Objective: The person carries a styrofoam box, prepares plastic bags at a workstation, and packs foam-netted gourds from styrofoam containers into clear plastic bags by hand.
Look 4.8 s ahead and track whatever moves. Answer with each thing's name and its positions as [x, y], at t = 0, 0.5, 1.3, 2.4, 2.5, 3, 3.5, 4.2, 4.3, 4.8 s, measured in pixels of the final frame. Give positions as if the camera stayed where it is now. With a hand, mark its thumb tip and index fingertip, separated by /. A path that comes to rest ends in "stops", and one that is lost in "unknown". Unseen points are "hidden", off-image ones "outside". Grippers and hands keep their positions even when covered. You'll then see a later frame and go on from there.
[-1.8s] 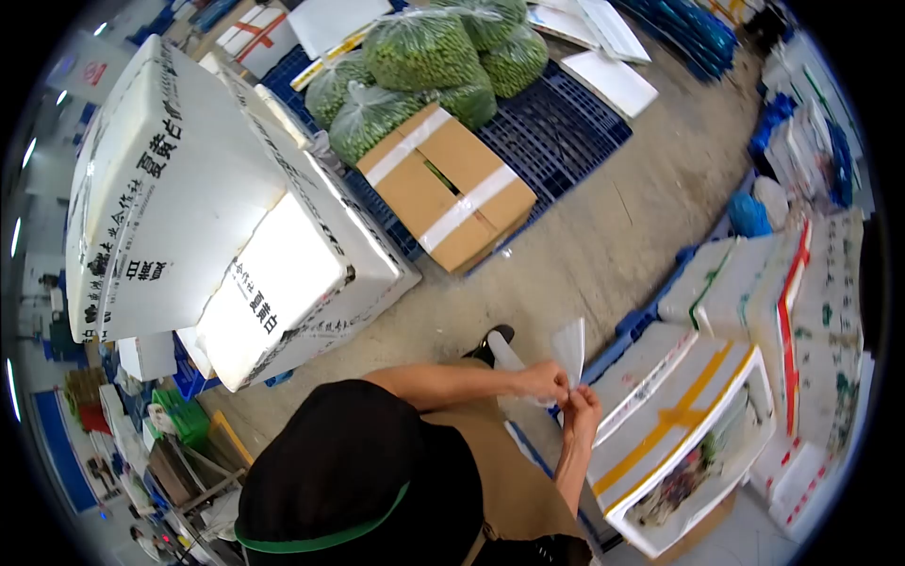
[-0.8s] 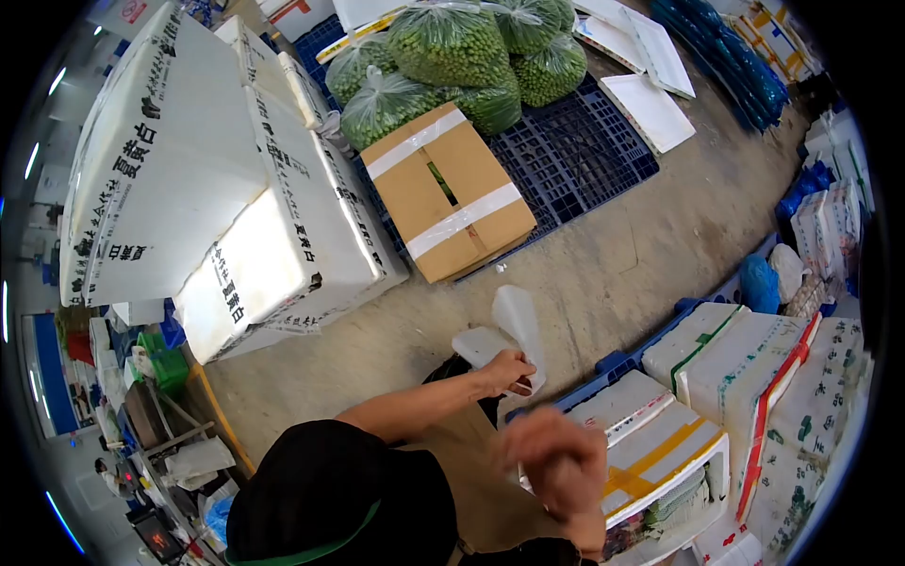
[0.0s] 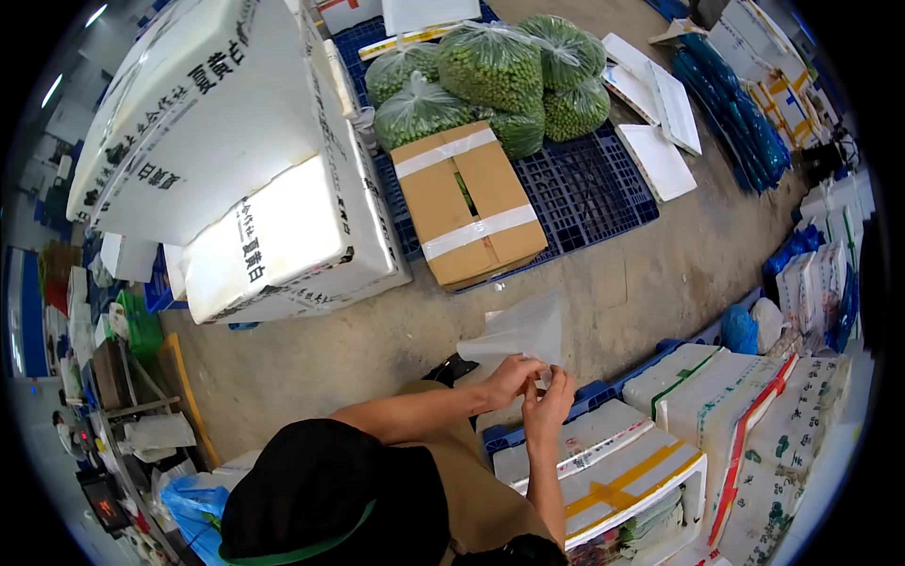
clear plastic bag: [520, 333] [487, 332] [536, 381] [617, 448] [611, 459] [570, 424] [547, 472] [576, 510] [576, 508] [598, 526]
crumpled newspaper scrap: hidden hidden [663, 536] [663, 536] hidden hidden hidden [632, 564] outside [652, 564]
left hand: [542, 366]/[543, 373] [536, 373]/[534, 372] [499, 254]/[509, 260] [569, 443]/[568, 417] [566, 461]/[563, 439] [556, 453]/[550, 426] [546, 471]/[546, 447] [547, 503]/[537, 489] [545, 507]/[542, 492] [587, 519]/[600, 504]
right hand: [536, 380]/[555, 367] [540, 374]/[541, 375] [573, 467]/[569, 469] [649, 537]/[659, 547] [643, 542]/[652, 554] [622, 495]/[639, 477] [514, 498]/[525, 475] outside outside outside

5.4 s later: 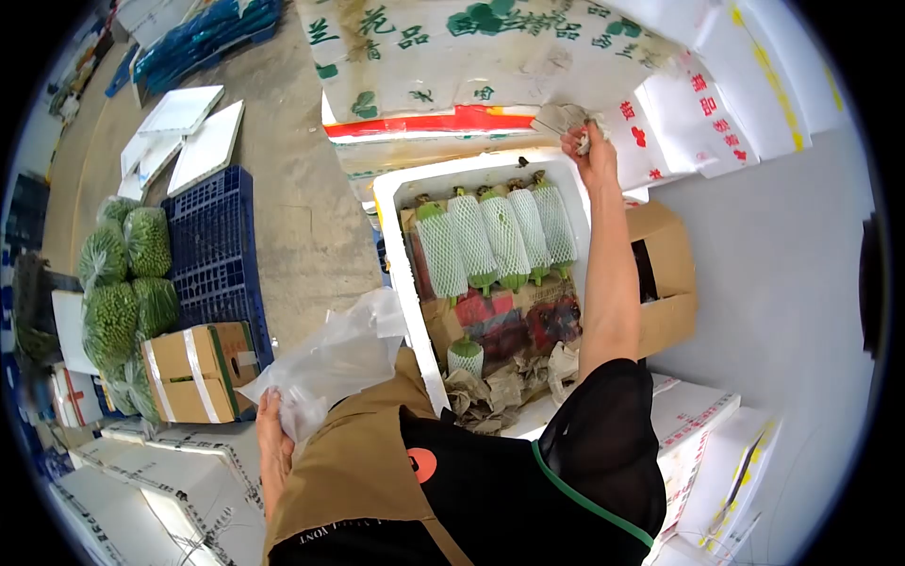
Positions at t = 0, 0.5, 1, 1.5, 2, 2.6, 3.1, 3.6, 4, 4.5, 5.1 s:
clear plastic bag: [337, 357] [328, 357] [325, 365] [274, 374] [234, 403] [275, 389] [269, 390] [273, 376] [289, 375] [245, 400] [308, 350]
crumpled newspaper scrap: [566, 125] [518, 178] [500, 194] stops
foam-netted green gourd: [505, 238] [505, 238] [498, 240] [498, 259] [283, 377] [285, 383] [288, 389] [294, 344] hidden hidden hidden
foam-netted green gourd: [472, 241] [472, 241] [472, 241] [472, 241] [472, 241] [470, 236] [471, 291] [275, 379] [303, 371] hidden hidden
foam-netted green gourd: [441, 252] [441, 252] [441, 252] [441, 252] [441, 252] [441, 252] [441, 252] [441, 252] [448, 255] [360, 338] [329, 334]
left hand: [276, 392]/[276, 384] [278, 396]/[260, 373] [264, 412]/[270, 408] [208, 392]/[221, 377] [168, 448]/[188, 472] [207, 417]/[221, 416] [206, 408]/[226, 420] [204, 423]/[234, 456] [230, 397]/[238, 404] [210, 397]/[230, 430] [232, 397]/[244, 424]
right hand: [590, 122]/[580, 123] [483, 202]/[501, 194] [483, 199]/[499, 185] [505, 236]/[525, 203] [289, 409]/[250, 395] [462, 254]/[490, 240] [491, 310]/[476, 300] [306, 363]/[310, 367] [432, 267]/[470, 252] [330, 373]/[319, 325] [507, 238]/[541, 228]

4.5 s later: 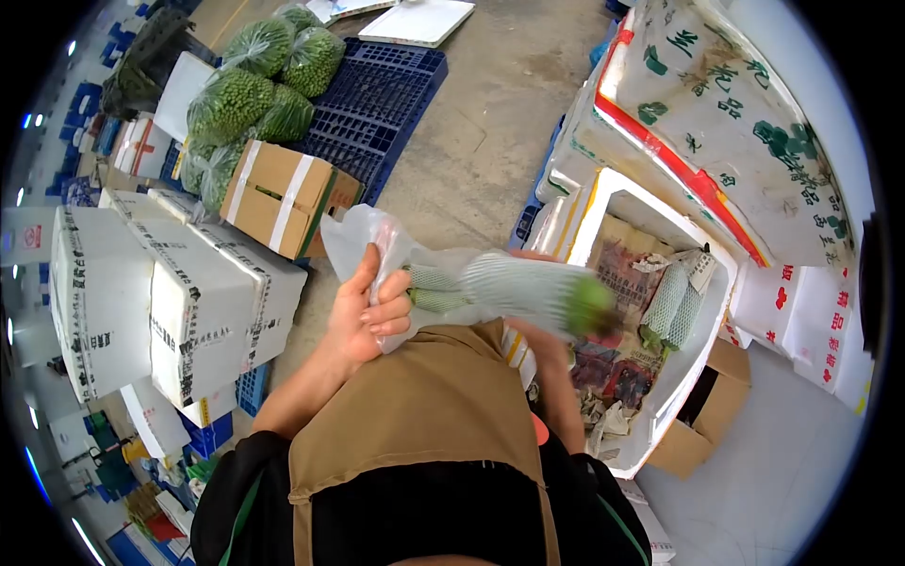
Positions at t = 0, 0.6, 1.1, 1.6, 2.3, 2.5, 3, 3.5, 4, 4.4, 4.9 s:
clear plastic bag: [410, 276] [488, 270] [485, 282] [376, 278] [443, 277] [469, 285] [479, 296] [467, 289] [460, 312] [441, 294] [436, 314]
foam-netted green gourd: [534, 293] [507, 267] [494, 297] hidden hidden hidden hidden hidden hidden hidden hidden
foam-netted green gourd: [663, 303] [663, 303] [663, 300] [628, 335] [472, 277] hidden hidden hidden hidden hidden hidden
foam-netted green gourd: [684, 313] [684, 313] [684, 313] [684, 313] [684, 313] [682, 315] [663, 315] [630, 377] [402, 278] [434, 300] hidden
foam-netted green gourd: [558, 360] [558, 360] [558, 360] [558, 360] [558, 360] [558, 360] [558, 360] [558, 360] [558, 360] [559, 360] [607, 424]
left hand: [366, 245]/[369, 294] [381, 258]/[379, 293] [393, 250]/[395, 277] [373, 253]/[378, 296] [332, 274]/[334, 308] [360, 267]/[359, 300] [366, 271]/[362, 305] [366, 258]/[363, 293] [369, 268]/[355, 310] [367, 256]/[359, 289] [365, 265]/[349, 299]
right hand: [503, 307]/[526, 260] [667, 301]/[692, 314] [642, 313]/[671, 331] [648, 390]/[657, 361] [542, 269]/[543, 254] [682, 308]/[697, 316] [660, 322]/[687, 326] [644, 410]/[650, 396] [422, 297]/[424, 276] [553, 352]/[579, 351] [609, 445]/[653, 440]

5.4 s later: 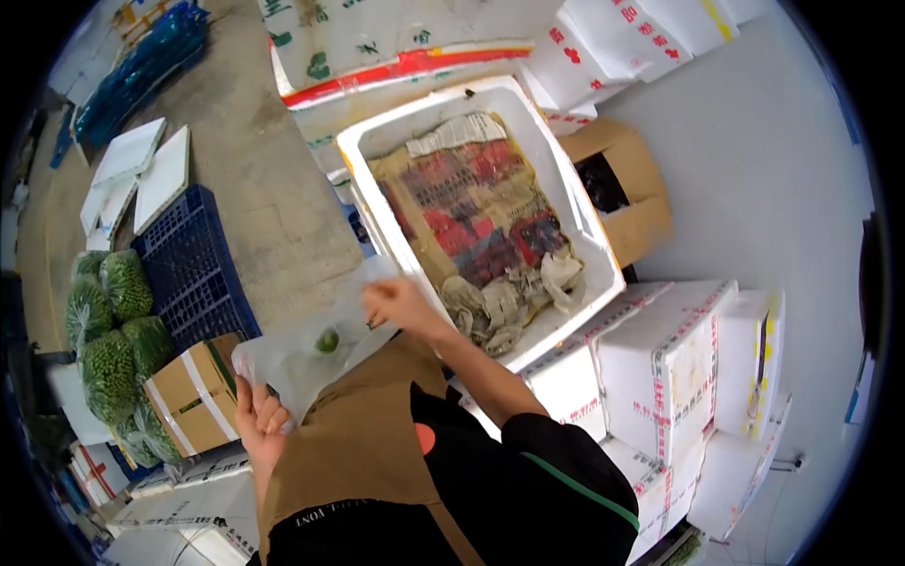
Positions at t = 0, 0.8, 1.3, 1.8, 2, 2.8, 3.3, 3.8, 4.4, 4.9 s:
clear plastic bag: [314, 347] [344, 310] [338, 307] [339, 306] [338, 305] [327, 313] [265, 329] [215, 365] [217, 386] [290, 323]
crumpled newspaper scrap: [455, 134] [455, 134] [378, 271] [390, 250] stops
brown and red newspaper sheet: [470, 212] [457, 207] [469, 313] [467, 261] stops
foam-netted green gourd: [325, 344] [355, 315] hidden hidden hidden hidden hidden hidden hidden hidden
foam-netted green gourd: hidden hidden [487, 196] [487, 196] [487, 196] [469, 237] [402, 267] [257, 343] [245, 378] [298, 313]
left hand: [237, 378]/[250, 408] [258, 358]/[270, 377] [265, 347]/[274, 339] [265, 341]/[280, 362] [265, 347]/[278, 368] [261, 365]/[276, 378] [235, 348]/[248, 371] [165, 388]/[173, 412] [149, 416]/[161, 452] [218, 363]/[226, 386]
right hand: [370, 295]/[366, 288] [524, 192]/[530, 191] [480, 336]/[463, 326] [509, 183]/[512, 172] [484, 212]/[499, 185] [515, 266]/[516, 239] [516, 318]/[518, 257] [321, 363]/[327, 333] [273, 384]/[275, 370] [395, 200]/[401, 195]

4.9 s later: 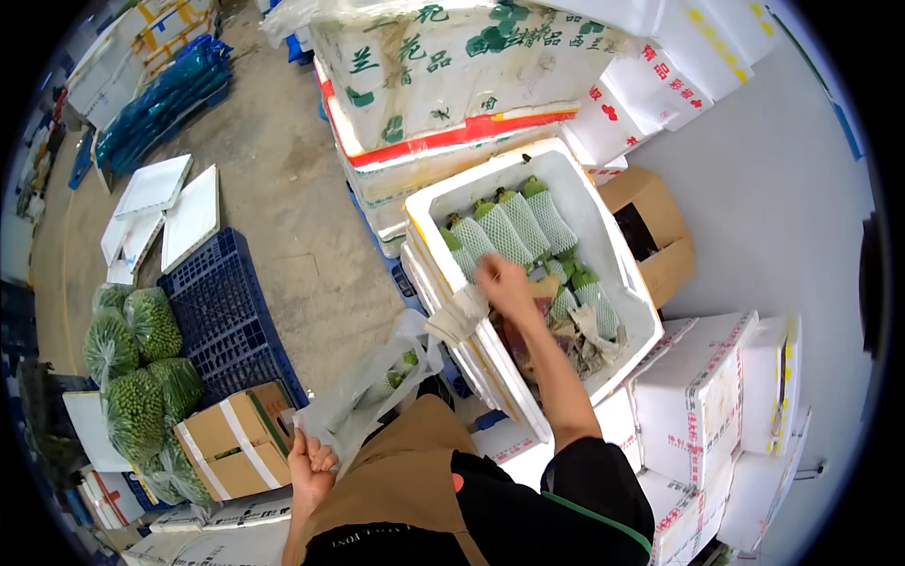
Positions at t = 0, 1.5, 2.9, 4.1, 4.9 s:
clear plastic bag: [371, 389] [346, 375] [362, 379] [397, 377] [371, 433]
foam-netted green gourd: hidden [426, 340] [381, 372] hidden hidden
foam-netted green gourd: [457, 252] hidden hidden [456, 258] [449, 430]
left hand: [292, 429]/[305, 453] [305, 413]/[306, 404] [319, 426]/[322, 419] [326, 430]/[333, 421] [326, 440]/[335, 432]
right hand: [479, 274]/[481, 267] [450, 354]/[472, 309] [487, 239]/[496, 211] [437, 246]/[451, 228] [478, 433]/[494, 411]

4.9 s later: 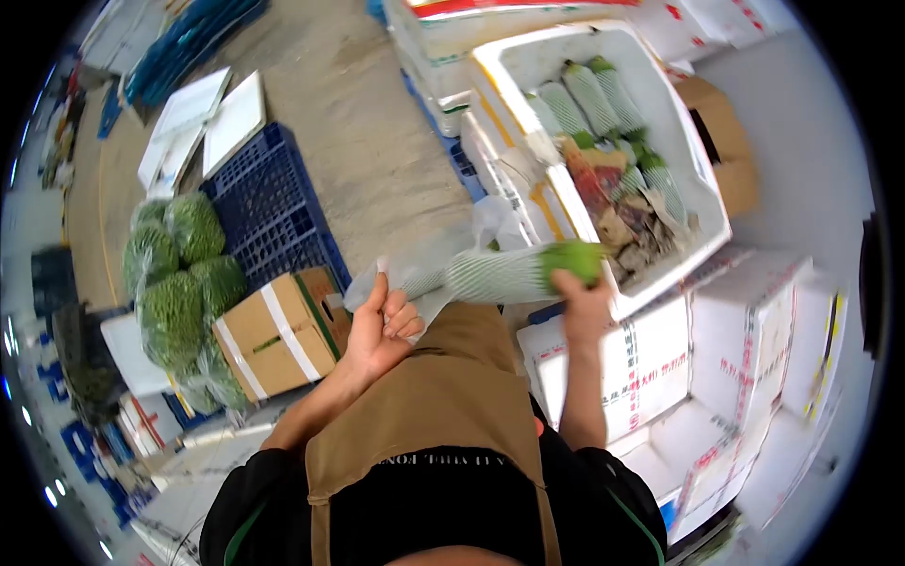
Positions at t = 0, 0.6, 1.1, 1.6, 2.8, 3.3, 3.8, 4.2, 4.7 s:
clear plastic bag: [431, 269] [523, 389] [680, 538] [655, 493] [679, 464] [646, 422] [662, 406] [652, 409] [677, 448]
foam-netted green gourd: [523, 272] [510, 393] [681, 538] [659, 474] [704, 437] hidden hidden hidden hidden
foam-netted green gourd: [590, 99] [590, 99] [590, 99] [590, 99] [590, 99] [590, 99] [590, 99] [600, 102] [777, 311]
left hand: [376, 279]/[388, 266] [592, 486]/[622, 432] unknown
right hand: [558, 275]/[575, 254] [541, 401]/[548, 390] [672, 548]/[689, 550] [629, 537]/[638, 535] [619, 546]/[622, 533] [619, 561]/[626, 539] [662, 540]/[661, 520] [644, 541]/[645, 527] [650, 550]/[661, 525]

